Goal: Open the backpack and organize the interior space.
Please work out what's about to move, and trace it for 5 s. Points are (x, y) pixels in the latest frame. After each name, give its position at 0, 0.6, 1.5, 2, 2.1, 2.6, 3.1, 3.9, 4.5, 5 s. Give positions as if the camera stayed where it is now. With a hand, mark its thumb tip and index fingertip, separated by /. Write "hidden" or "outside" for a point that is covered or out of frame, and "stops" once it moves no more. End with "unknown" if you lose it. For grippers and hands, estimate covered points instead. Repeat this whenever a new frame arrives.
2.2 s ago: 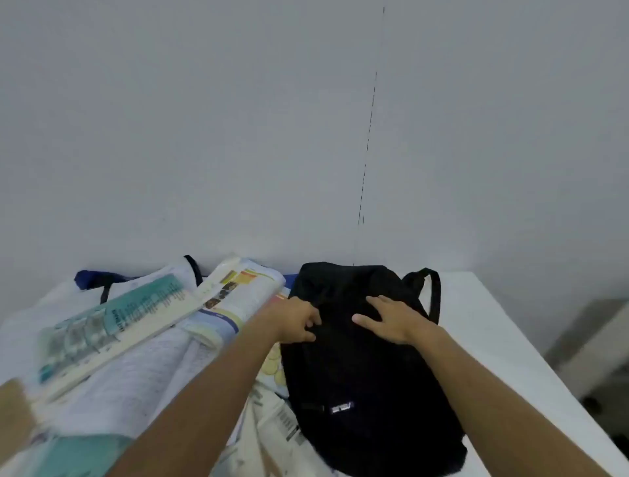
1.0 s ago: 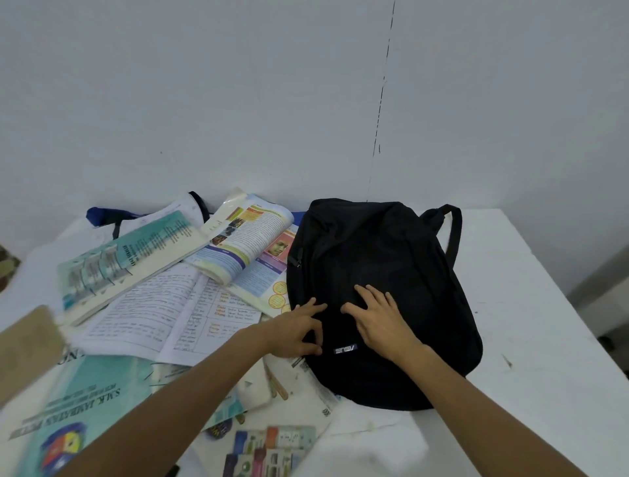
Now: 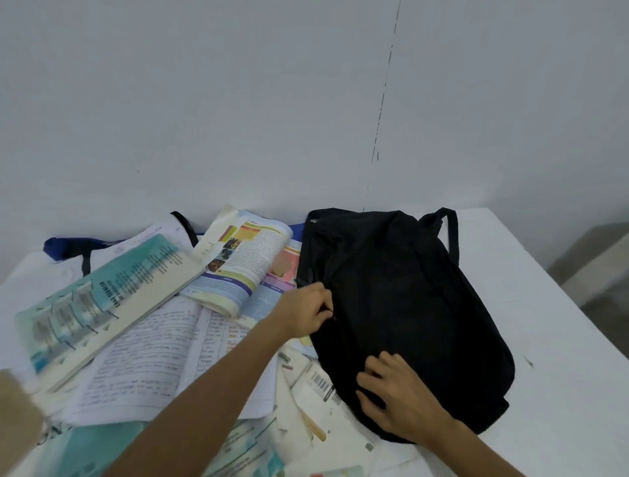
left hand: (330, 310)/(329, 307) (318, 249)/(312, 241) (310, 287)/(312, 282) (306, 290)/(308, 292) (313, 293)/(308, 293) (318, 312)/(310, 297) (363, 421)/(371, 411) (360, 407)/(355, 408) (506, 401)/(488, 374) (490, 403)/(478, 400)
right hand: (357, 394)/(363, 392) (348, 390)/(358, 386) (315, 294)/(313, 286) (321, 331)/(321, 331) (331, 366)/(331, 366) (371, 433)/(367, 428) (383, 440)/(391, 444) (510, 398)/(520, 403) (528, 392)/(520, 393) (500, 310)/(509, 316)

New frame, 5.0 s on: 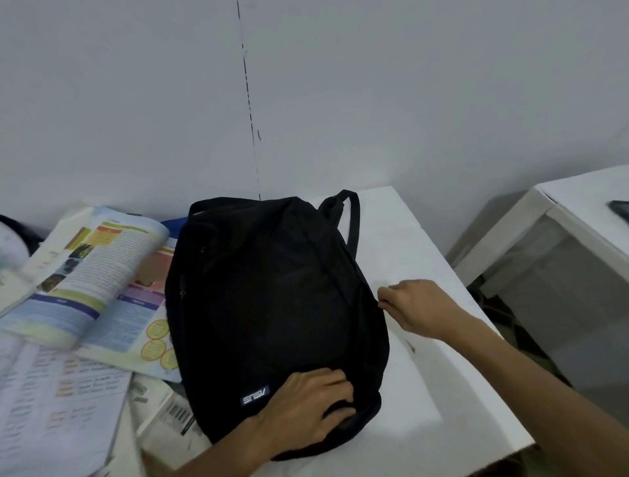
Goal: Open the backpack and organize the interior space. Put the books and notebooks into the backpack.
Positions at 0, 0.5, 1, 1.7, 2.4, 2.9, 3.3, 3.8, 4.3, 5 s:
black backpack: (275, 320) (275, 320) (282, 323) (288, 321) (278, 290) (282, 297) (323, 291) (353, 289) stops
left hand: (357, 407)/(349, 404) (356, 404)/(345, 400) (350, 392)/(350, 372) (185, 342)/(215, 321) (169, 250)/(178, 259) (192, 257)/(179, 271) (237, 246)/(228, 253) (279, 247)/(261, 250) (242, 281)/(243, 276) (75, 362)/(84, 354)
right hand: (381, 300)/(391, 304) (349, 234)/(358, 241) (369, 287)/(334, 266) (374, 292)/(344, 272) (319, 209)/(333, 227) (322, 223)/(340, 246) (362, 216)/(370, 233) (397, 240)/(398, 238) (373, 247)/(378, 230) (211, 331)/(204, 306)

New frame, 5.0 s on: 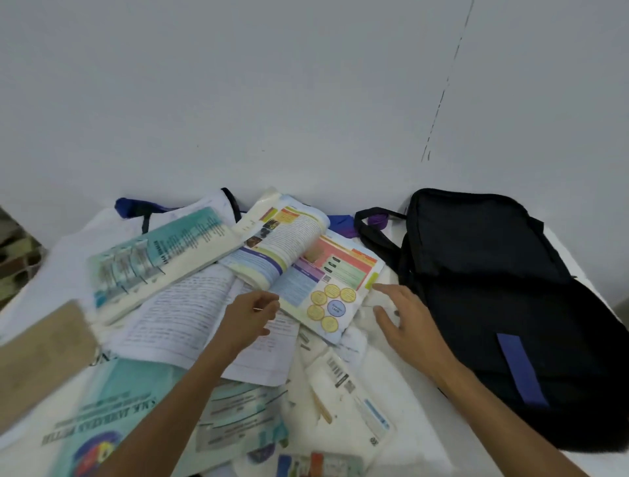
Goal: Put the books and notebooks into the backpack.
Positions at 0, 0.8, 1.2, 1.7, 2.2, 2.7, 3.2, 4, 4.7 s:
Bahasa Melayu textbook: (300, 264) (294, 260) (317, 264) (328, 282) (330, 280) (316, 239) (310, 276) (332, 272) (475, 342)
left hand: (275, 301)/(279, 298) (260, 277)/(252, 280) (276, 292)/(272, 291) (281, 274)/(277, 265) (291, 276)/(294, 259) (252, 271)/(254, 235) (259, 294)/(260, 272) (273, 271)/(269, 248) (416, 264)/(440, 286)
right hand: (377, 309)/(373, 287) (327, 321)/(321, 319) (338, 302)/(335, 298) (352, 313)/(357, 303) (355, 303)/(365, 292) (327, 257)/(331, 236) (325, 280)/(331, 259) (411, 264)/(384, 259) (550, 381)/(520, 352)

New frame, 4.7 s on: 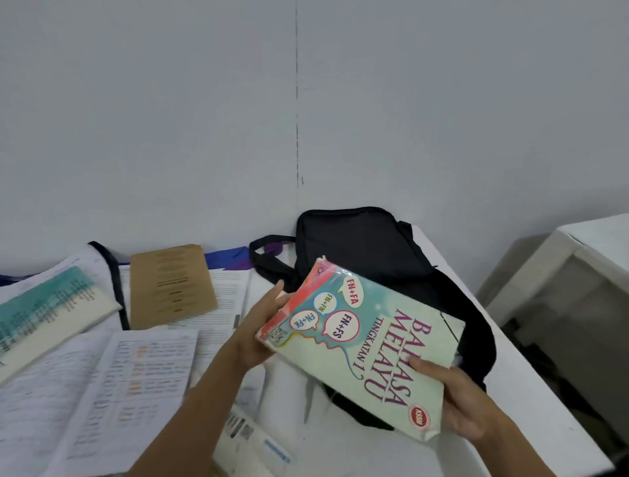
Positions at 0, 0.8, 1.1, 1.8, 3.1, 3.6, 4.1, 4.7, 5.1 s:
black backpack: (383, 295) (386, 320) (386, 320) (385, 319) (393, 300) stops
Bahasa Melayu textbook: (364, 346) (411, 347) (394, 300) (372, 288) (378, 292) stops
teal Buku Nota notebook: (49, 317) (49, 317) (49, 317) (49, 317) (49, 317) (73, 327) (88, 329) (82, 318) (85, 285)
left hand: (289, 288)/(316, 304) (337, 276)/(368, 249) (334, 267)/(367, 248) (338, 270)/(367, 251) (177, 342)/(189, 321) outside/(6, 354) outside outside outside
right hand: (398, 371)/(386, 349) (438, 358)/(429, 342) (404, 312)/(400, 302) (386, 319)/(382, 325) (305, 316)/(300, 313) (106, 322)/(110, 309) (99, 306)/(111, 297) (79, 323)/(73, 292) (52, 278)/(36, 270)

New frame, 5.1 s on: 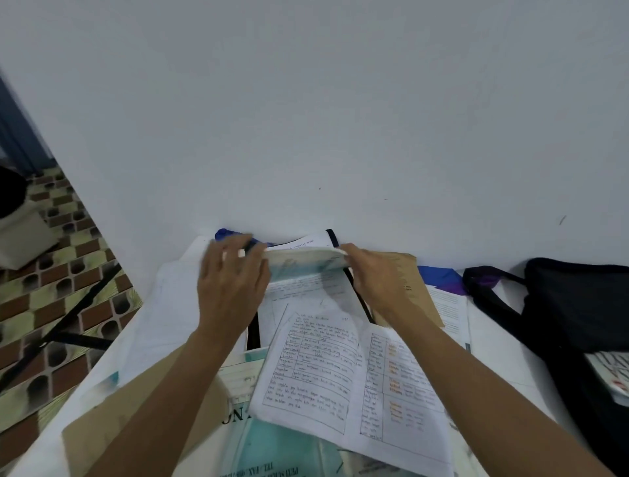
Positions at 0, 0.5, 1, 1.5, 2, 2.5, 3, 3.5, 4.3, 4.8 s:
Bahasa Melayu textbook: (611, 374) (611, 374) (611, 374) (611, 374) (611, 374) (611, 374) (611, 374) (628, 369) outside outside
teal Buku Nota notebook: (293, 261) (354, 206) (398, 299) (399, 284) (451, 288) (558, 434) outside outside (623, 385) (621, 393)
left hand: (261, 257)/(254, 242) (328, 242)/(324, 225) (369, 319)/(360, 302) (375, 318)/(350, 303) (406, 300)/(404, 277) (559, 362)/(544, 343) outside outside outside outside
right hand: (354, 263)/(344, 253) (427, 271)/(423, 252) (448, 337)/(453, 314) (461, 331)/(459, 311) outside/(606, 310) outside outside outside outside outside

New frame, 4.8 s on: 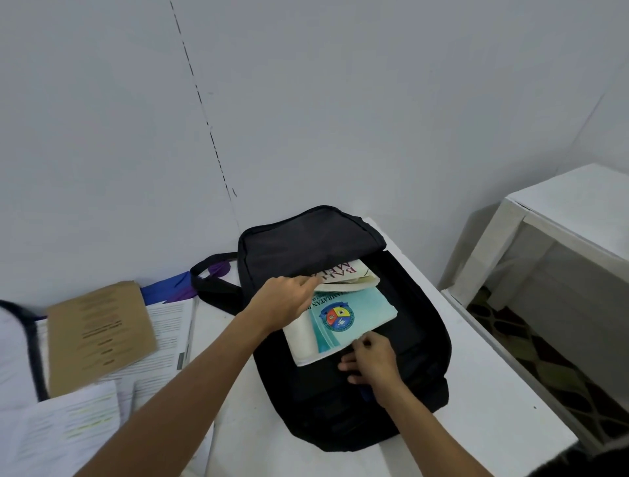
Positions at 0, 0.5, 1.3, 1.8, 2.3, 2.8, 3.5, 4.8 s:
Bahasa Melayu textbook: (340, 274) (326, 290) (337, 292) (337, 292) (337, 292) (337, 292) (337, 292) (321, 275)
teal Buku Nota notebook: (334, 315) (339, 323) (309, 338) stops
brown exercise book: (100, 336) (100, 336) (100, 336) (96, 334) (98, 328) (103, 335) (187, 364) (355, 321)
left hand: (311, 296)/(316, 280) (306, 318)/(308, 299) (50, 429)/(64, 406) (33, 380)/(45, 364) (44, 362)/(59, 340) (23, 365)/(21, 359) (102, 418)/(126, 359) (287, 296)/(292, 270)
right hand: (359, 341)/(351, 349) (355, 335)/(351, 343) (191, 368)/(191, 354) (114, 352)/(126, 338) (125, 359)/(131, 347) (131, 291)/(101, 311) (229, 325)/(208, 331) (371, 339)/(366, 321)

